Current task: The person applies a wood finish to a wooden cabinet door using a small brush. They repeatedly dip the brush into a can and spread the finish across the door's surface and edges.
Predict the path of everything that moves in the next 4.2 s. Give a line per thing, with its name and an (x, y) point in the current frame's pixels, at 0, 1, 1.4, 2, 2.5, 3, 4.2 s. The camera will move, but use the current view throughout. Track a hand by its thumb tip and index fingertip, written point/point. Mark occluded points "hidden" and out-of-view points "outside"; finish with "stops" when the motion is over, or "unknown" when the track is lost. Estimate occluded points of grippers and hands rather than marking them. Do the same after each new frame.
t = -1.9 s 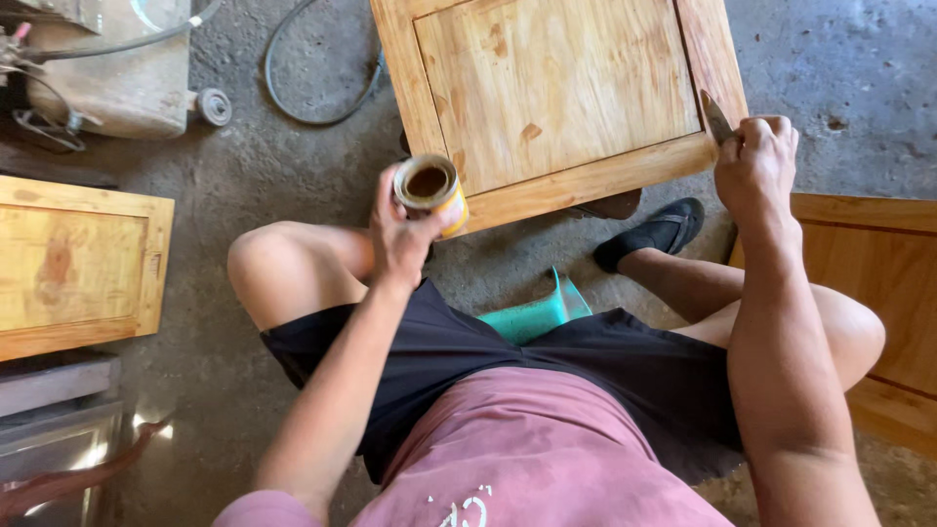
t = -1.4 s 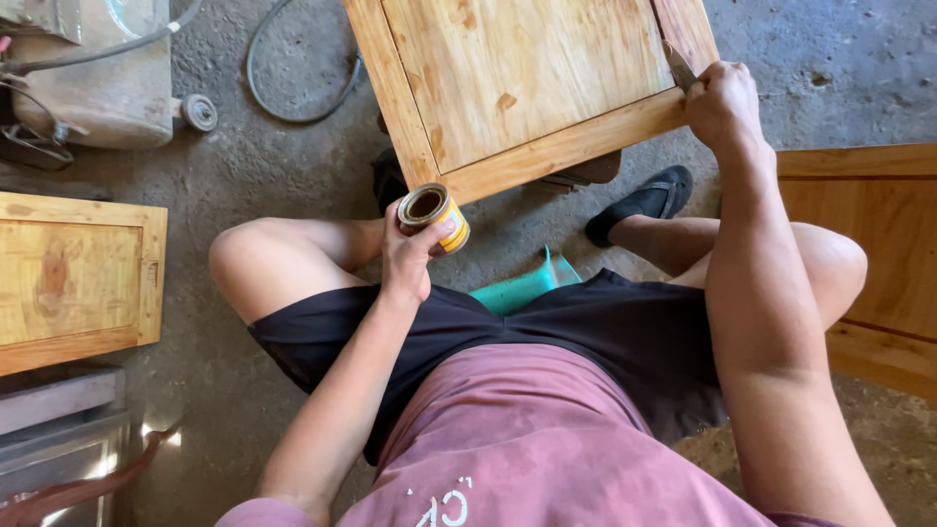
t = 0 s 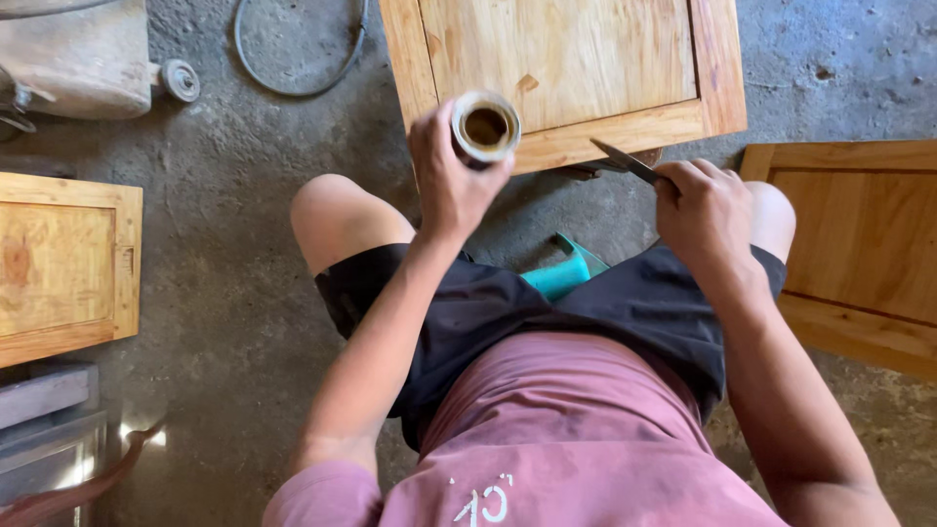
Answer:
small yellow-labelled tin can: (485, 129) (485, 110) (483, 109) (489, 111) stops
small pointed knife applicator: (630, 162) (578, 118) (551, 134) (601, 135) (560, 153) (574, 128) (600, 156)
left hand: (504, 154)/(456, 102) (511, 133)/(458, 84) (509, 131)/(459, 82) (515, 132)/(466, 81) stops
right hand: (661, 178)/(657, 172) (596, 148)/(587, 126) (581, 157)/(573, 137) (610, 148)/(604, 131) (586, 181)/(579, 157) (581, 173)/(574, 149) (597, 200)/(593, 173)

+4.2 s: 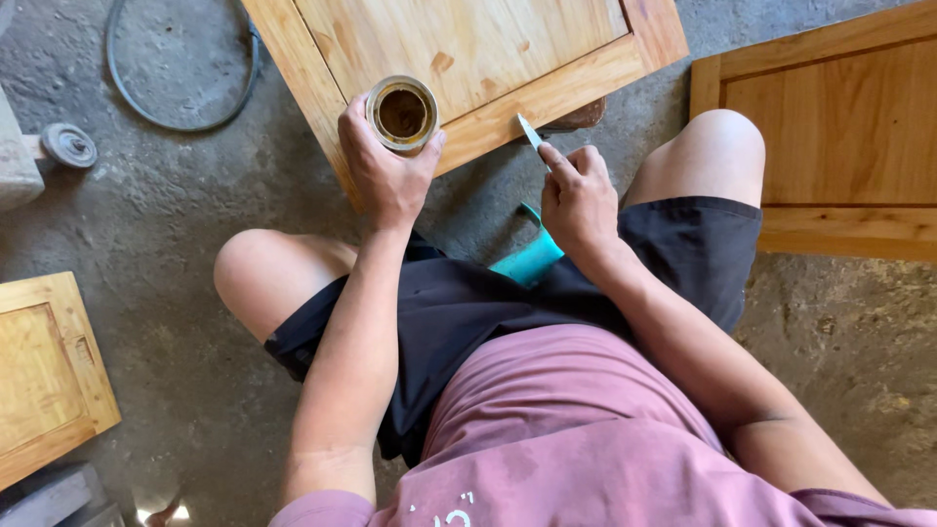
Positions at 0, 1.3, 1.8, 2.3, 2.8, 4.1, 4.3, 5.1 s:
small yellow-labelled tin can: (401, 116) (406, 113) (407, 113) (406, 118) (404, 116) (418, 123) (417, 123) (438, 125)
small pointed knife applicator: (533, 138) (567, 96) (534, 133) (648, 82) (584, 109) (574, 107) (568, 135) (581, 113)
left hand: (438, 135)/(368, 95) (447, 134)/(377, 95) (450, 133)/(378, 92) (449, 138)/(377, 100) (448, 137)/(374, 96) (450, 144)/(389, 100) (449, 141)/(388, 98) (459, 150)/(406, 101)
right hand: (540, 184)/(528, 158) (577, 141)/(564, 114) (576, 152)/(561, 128) (643, 119)/(648, 88) (615, 137)/(602, 114) (584, 149)/(575, 119) (602, 157)/(590, 132) (614, 147)/(587, 120)

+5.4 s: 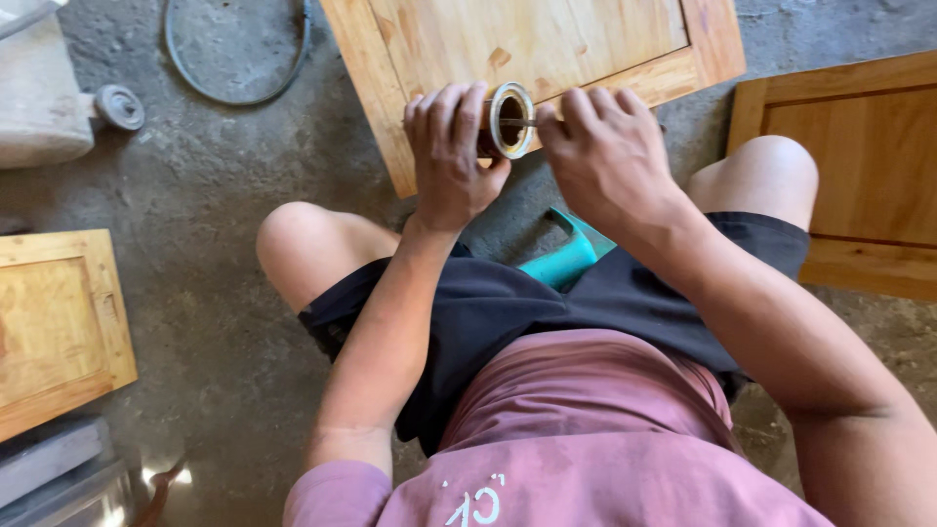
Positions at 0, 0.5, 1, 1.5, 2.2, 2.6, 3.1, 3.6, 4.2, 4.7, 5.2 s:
small yellow-labelled tin can: (502, 122) (365, 79) (389, 68) (430, 75) (439, 79) (453, 94) (507, 210) (430, 169) (356, 146) (445, 31) outside
small pointed knife applicator: (533, 123) (603, 132) (524, 174) (592, 85) (606, 77) (597, 54) (710, 31) (632, 152) (670, 191) (653, 152) (676, 56)
pale wooden panelled cabinet door: (527, 29) (527, 29) (527, 29) (527, 29) (527, 29) (527, 29) (519, 6) (510, 10) (438, 6) stops
left hand: (504, 146)/(478, 85) (410, 100)/(333, 71) (432, 91)/(357, 61) (461, 99)/(393, 56) (469, 106)/(405, 62) (481, 122)/(423, 72) (527, 229)/(502, 183) (434, 189)/(412, 144) (392, 159)/(327, 122) (485, 74)/outside outside
right hand: (561, 149)/(548, 123) (639, 144)/(635, 140) (560, 189)/(544, 176) (621, 88)/(608, 89) (637, 87)/(615, 84) (631, 72)/(624, 63) (724, 52)/(728, 46) (645, 167)/(645, 174) (681, 209)/(687, 195) (672, 186)/(671, 160) (691, 85)/(687, 64)

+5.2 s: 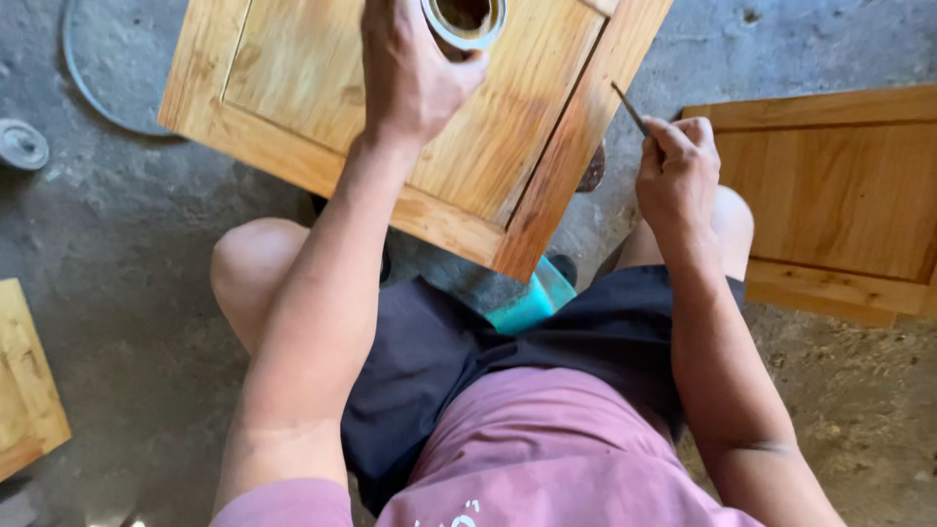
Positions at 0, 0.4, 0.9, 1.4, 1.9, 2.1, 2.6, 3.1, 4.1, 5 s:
small pointed knife applicator: (632, 111) (623, 57) (633, 46) (630, 47) (628, 43) (660, 11) (653, 10) (613, 20) (616, 24) (665, 50)
left hand: (475, 45)/outside (475, 48)/outside (477, 47)/outside (480, 45)/outside (479, 47)/outside (478, 49)/outside (481, 46)/outside (481, 48)/outside (480, 59)/outside (485, 63)/outside
right hand: (646, 136)/(642, 118) (646, 96)/(639, 68) (667, 75)/(652, 59) (659, 82)/(644, 63) (658, 75)/(645, 55) (675, 49)/(669, 19) (671, 30)/(663, 0) (648, 53)/(636, 26) (646, 49)/(634, 32) (697, 86)/(682, 64)

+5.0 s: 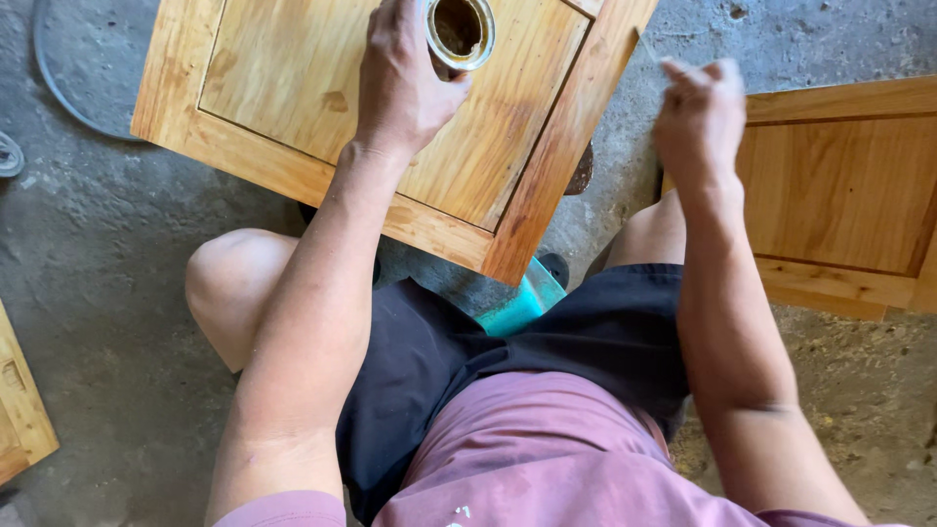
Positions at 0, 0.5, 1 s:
small yellow-labelled tin can: (458, 31) (492, 69) (444, 38)
small pointed knife applicator: (650, 50) (531, 59) (582, 144)
left hand: (466, 68)/outside (484, 92)/(476, 14) (471, 60)/(414, 7)
right hand: (683, 87)/(667, 64) (577, 61)/(559, 54) (613, 165)/(608, 158)

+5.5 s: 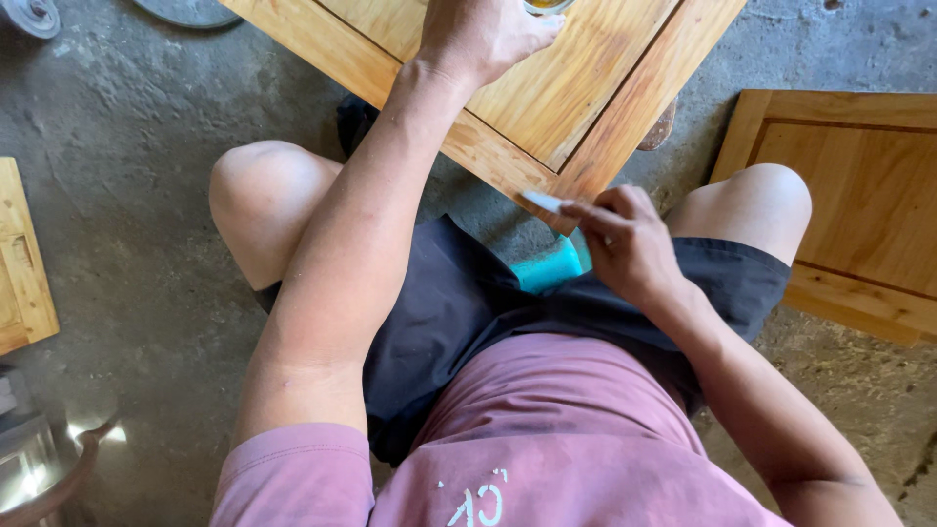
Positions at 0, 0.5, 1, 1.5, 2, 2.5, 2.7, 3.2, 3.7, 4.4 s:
small yellow-labelled tin can: hidden outside outside outside outside (568, 0) (585, 19) outside outside outside
small pointed knife applicator: (549, 202) (617, 117) (629, 63) (585, 109) (605, 47) (671, 1) (644, 22) (690, 6) outside outside
right hand: (585, 217)/(566, 197) (659, 136)/(638, 121) (659, 101)/(643, 79) (638, 123)/(625, 104) (645, 66)/(632, 44) (727, 52)/(700, 27) (699, 47)/(686, 30) (727, 45)/(713, 31) (692, 23)/outside (664, 13)/outside

